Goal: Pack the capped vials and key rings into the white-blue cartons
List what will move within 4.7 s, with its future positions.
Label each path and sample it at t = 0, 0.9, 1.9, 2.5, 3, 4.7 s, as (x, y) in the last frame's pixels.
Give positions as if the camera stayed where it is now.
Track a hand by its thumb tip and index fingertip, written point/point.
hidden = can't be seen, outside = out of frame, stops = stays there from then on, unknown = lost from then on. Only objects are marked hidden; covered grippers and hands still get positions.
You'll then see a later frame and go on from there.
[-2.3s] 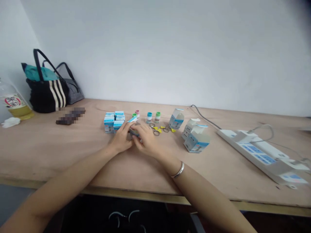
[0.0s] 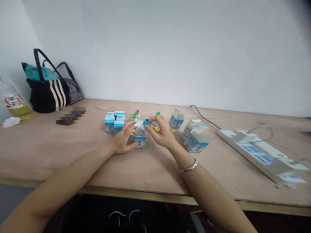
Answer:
blue-capped vial: (148, 123) (141, 132) (141, 132) (141, 132) hidden hidden
key ring with yellow tag: (155, 128) (154, 127) (146, 130) hidden hidden hidden
right hand: (146, 126)/(148, 123) (156, 125)/(155, 123) (146, 129)/(149, 131) (146, 128)/(145, 123) (143, 132)/(142, 125) (141, 142)/(141, 135)

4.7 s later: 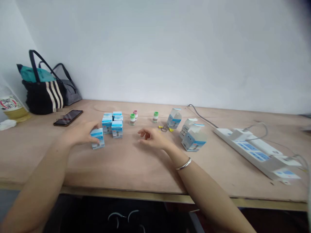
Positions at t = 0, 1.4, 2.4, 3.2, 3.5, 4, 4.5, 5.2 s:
white-blue carton: (174, 118) (138, 130) (140, 136) (138, 136) (139, 137) (139, 139) stops
green-capped vial: (132, 119) (132, 119) (132, 119) (138, 117) (149, 114) (139, 134) stops
key ring with yellow tag: hidden (156, 133) (156, 133) (156, 133) (156, 133) (156, 133) (157, 133) (142, 132)
right hand: (139, 142)/(139, 135) (141, 134)/(135, 128) (146, 132)/(140, 124) (139, 118)/(138, 117) (154, 114)/(154, 113) (144, 131)/(142, 127) (155, 135)/(158, 136) (143, 130)/(145, 131)

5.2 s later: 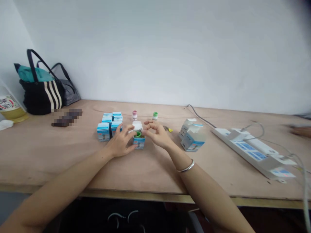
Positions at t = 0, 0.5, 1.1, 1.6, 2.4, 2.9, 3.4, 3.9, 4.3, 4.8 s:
white-blue carton: (139, 140) (139, 139) (139, 139) (139, 139) (127, 119) stops
white-blue carton: (186, 128) (186, 128) (186, 128) (186, 128) (186, 128) (186, 128) (187, 126) (138, 132) (138, 135) (137, 137)
left hand: (136, 144)/(137, 134) (136, 142)/(137, 132) (136, 139)/(135, 133) (136, 140)/(137, 135) (133, 138)/(133, 136) (133, 140)/(133, 138) (133, 143)/(134, 140) (136, 142)/(135, 134) (138, 142)/(134, 131) (137, 142)/(137, 132)
right hand: (143, 130)/(145, 131) (142, 130)/(140, 125) (140, 136)/(141, 133) (139, 136)/(141, 138) (131, 120)/(128, 115) (152, 126)/(153, 124) (167, 122)/(167, 122) (137, 131)/(130, 128) (142, 125)/(136, 119) (141, 130)/(135, 128)

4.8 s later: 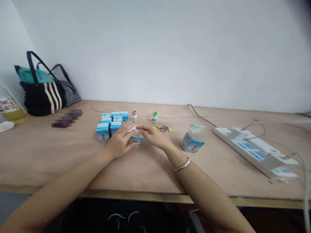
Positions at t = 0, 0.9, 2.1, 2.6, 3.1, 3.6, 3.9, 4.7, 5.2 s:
pink-capped vial: (134, 116) (140, 114) (135, 133) (135, 133) (135, 133) (135, 133) (135, 133) hidden hidden
key ring with yellow tag: (169, 129) (169, 129) hidden (154, 121) (141, 131) (140, 134) hidden hidden hidden
right hand: (141, 130)/(135, 129) (141, 114)/(142, 114) (162, 126)/(162, 125) (154, 122)/(153, 119) (139, 126)/(139, 124) (142, 124)/(144, 124) (140, 129)/(141, 124) (135, 131)/(136, 125) (135, 134)/(134, 135)

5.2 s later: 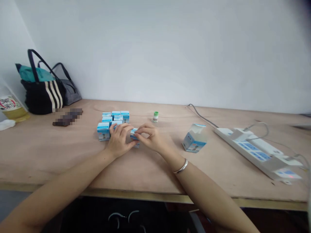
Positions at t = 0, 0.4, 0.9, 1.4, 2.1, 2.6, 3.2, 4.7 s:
white-blue carton: (136, 137) (136, 134) (125, 120) stops
white-blue carton: (194, 139) (194, 139) (194, 139) (200, 137) (139, 129) (139, 134) stops
green-capped vial: (155, 116) (155, 116) (155, 116) (155, 116) (155, 116) (155, 116) (155, 116) (140, 128)
right hand: (136, 134)/(135, 134) (137, 137)/(137, 126) (130, 124)/(130, 115) (165, 136)/(172, 135) (136, 133)/(128, 129) (145, 130)/(139, 126) (149, 121)/(147, 118) (137, 130)/(137, 124)

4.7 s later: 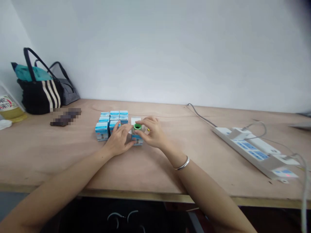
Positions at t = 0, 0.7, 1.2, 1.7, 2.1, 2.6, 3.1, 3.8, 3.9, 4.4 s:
white-blue carton: (138, 136) (138, 136) (138, 135) (137, 136) (138, 135) (138, 136) (137, 136) (126, 130) stops
key ring with yellow tag: hidden (151, 129) (154, 125) (142, 127) (141, 131) hidden hidden hidden hidden hidden
left hand: (135, 140)/(135, 126) (134, 140)/(136, 131) (134, 140)/(136, 131) (134, 140)/(136, 131) (135, 139)/(134, 127) (135, 138)/(136, 133) (134, 137)/(133, 133) (112, 137)/(110, 112) (110, 138)/(109, 112) (112, 136)/(113, 112)
right hand: (136, 130)/(136, 124) (151, 131)/(152, 129) (152, 126)/(154, 127) (140, 129)/(140, 124) (147, 123)/(144, 120) (140, 130)/(139, 123) (139, 135)/(140, 135) (126, 135)/(129, 119) (123, 135)/(129, 113) (115, 136)/(121, 112)

